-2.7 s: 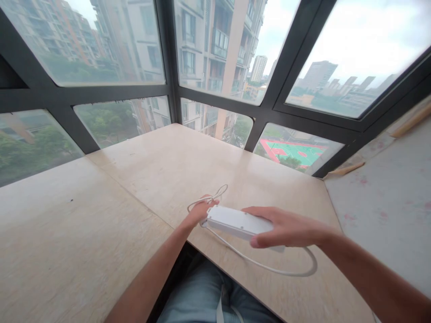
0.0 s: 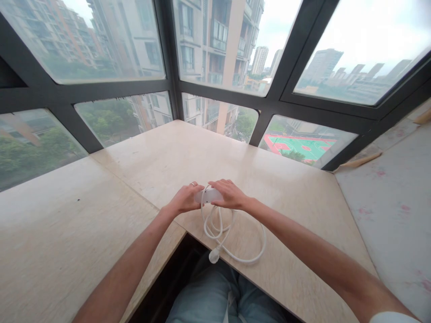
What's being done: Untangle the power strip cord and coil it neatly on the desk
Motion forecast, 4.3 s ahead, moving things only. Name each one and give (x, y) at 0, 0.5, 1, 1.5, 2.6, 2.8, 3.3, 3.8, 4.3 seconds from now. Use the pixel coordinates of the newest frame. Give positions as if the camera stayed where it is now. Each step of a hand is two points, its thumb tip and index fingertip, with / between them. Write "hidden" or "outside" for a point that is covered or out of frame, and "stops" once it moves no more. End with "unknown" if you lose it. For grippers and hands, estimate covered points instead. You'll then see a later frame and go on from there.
white power strip with cord: (207, 196) (208, 191) (176, 191) (157, 190) (194, 191) stops
left hand: (203, 204)/(205, 189) (204, 200)/(201, 195) (182, 191)/(177, 195) (162, 188)/(157, 193) (194, 187)/(182, 188) (219, 196)/(213, 188) (280, 223)/(281, 225) (279, 223)/(280, 224) (278, 227)/(281, 228)
right hand: (212, 206)/(208, 184) (221, 210)/(216, 187) (254, 181)/(250, 176) (239, 199)/(241, 185) (240, 210)/(232, 200) (275, 220)/(268, 215) (335, 245)/(329, 242) (332, 246)/(322, 241) (329, 249)/(322, 244)

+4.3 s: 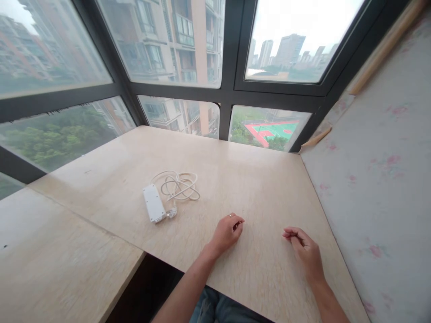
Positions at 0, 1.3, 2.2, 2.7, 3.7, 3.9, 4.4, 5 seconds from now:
white power strip with cord: (154, 204) (155, 210) (126, 216) (132, 216) (147, 224) (148, 222) (151, 211) (161, 194)
left hand: (241, 225)/(245, 225) (167, 186)/(169, 181) (115, 138)/(117, 146) (141, 159)/(140, 167) (154, 168)/(157, 174) (153, 168)/(159, 169) (131, 143)/(143, 142) (171, 195)/(173, 191)
right hand: (290, 236)/(285, 232) (291, 236)/(287, 231) (182, 148)/(188, 159) (222, 137)/(220, 143) (215, 163)/(217, 164) (205, 181)/(208, 169) (189, 214)/(189, 212) (213, 197)/(214, 194)

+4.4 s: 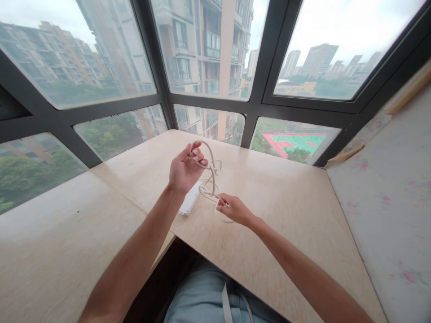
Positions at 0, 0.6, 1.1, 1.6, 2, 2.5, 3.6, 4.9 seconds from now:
white power strip with cord: (191, 199) (195, 187) (189, 198) (190, 198) (195, 188) (191, 197) (193, 197) (197, 196)
left hand: (190, 144)/(199, 144) (205, 189)/(205, 186) (213, 199)/(212, 197) (219, 197)/(220, 203) (202, 189)/(204, 194) (195, 197)/(197, 196) (243, 224)/(243, 223) (255, 186)/(258, 191)
right hand: (218, 208)/(217, 205) (241, 195)/(241, 193) (244, 203)/(241, 188) (235, 199)/(230, 198) (239, 187)/(239, 190) (248, 183)/(248, 184) (255, 168)/(253, 166) (262, 179)/(261, 186)

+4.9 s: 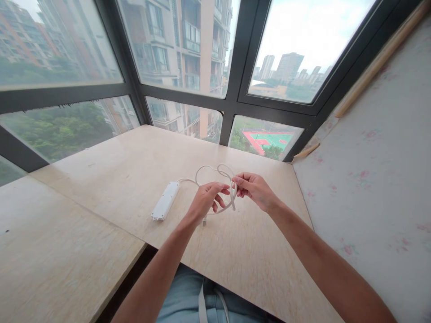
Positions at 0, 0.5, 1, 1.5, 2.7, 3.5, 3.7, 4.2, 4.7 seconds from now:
left hand: (227, 185)/(231, 190) (237, 204)/(230, 199) (215, 203)/(215, 197) (218, 208)/(215, 200) (221, 164)/(214, 179) (66, 159)/(65, 165) (57, 143)/(52, 150) (70, 109)/(68, 111) (129, 170)/(128, 173)
right hand: (233, 178)/(234, 185) (248, 167)/(246, 170) (270, 152)/(272, 150) (264, 155)/(264, 160) (240, 201)/(235, 200) (313, 150)/(319, 151) (316, 148)/(321, 148) (296, 171)/(295, 172) (280, 198)/(276, 198)

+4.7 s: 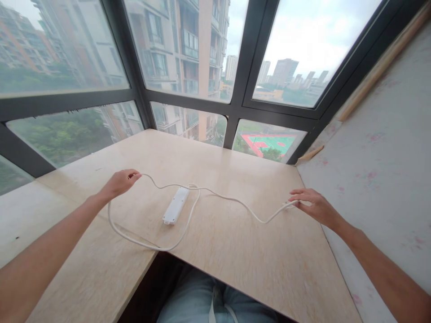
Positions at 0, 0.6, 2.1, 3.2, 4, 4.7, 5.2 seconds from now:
white power strip with cord: (176, 205) (176, 205) (242, 215) (248, 200) (256, 198) (245, 185) (246, 183)
left hand: (142, 174)/(139, 177) (160, 186)/(158, 184) (238, 225)/(243, 210) (249, 209)/(243, 198) (262, 203)/(251, 195) (264, 189)/(254, 188) (262, 183)/(258, 181)
right hand: (292, 200)/(287, 200) (295, 230)/(287, 222) (259, 209)/(258, 211) (277, 183)/(266, 181) (265, 187)/(261, 183) (268, 190)/(267, 178) (263, 194)/(257, 187)

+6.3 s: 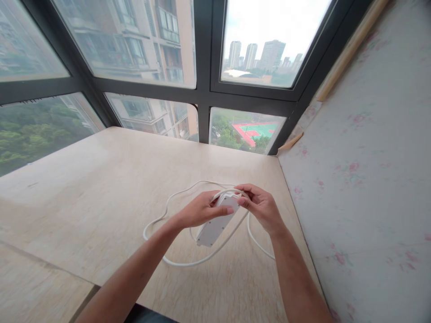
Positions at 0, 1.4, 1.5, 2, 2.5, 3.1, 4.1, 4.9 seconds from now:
white power strip with cord: (217, 222) (212, 198) (212, 197) (210, 198) (216, 201) (214, 225) (212, 225) (208, 217)
left hand: (233, 211)/(232, 210) (197, 182)/(201, 182) (195, 183)/(199, 181) (193, 185)/(195, 182) (189, 183)/(194, 180) (239, 225)/(232, 219) (227, 212)/(228, 209) (198, 191)/(202, 198)
right hand: (238, 199)/(235, 189) (235, 193)/(231, 184) (234, 194)/(229, 185) (229, 202)/(226, 183) (241, 200)/(233, 186) (240, 209)/(230, 199) (246, 193)/(244, 197) (250, 198)/(246, 204)

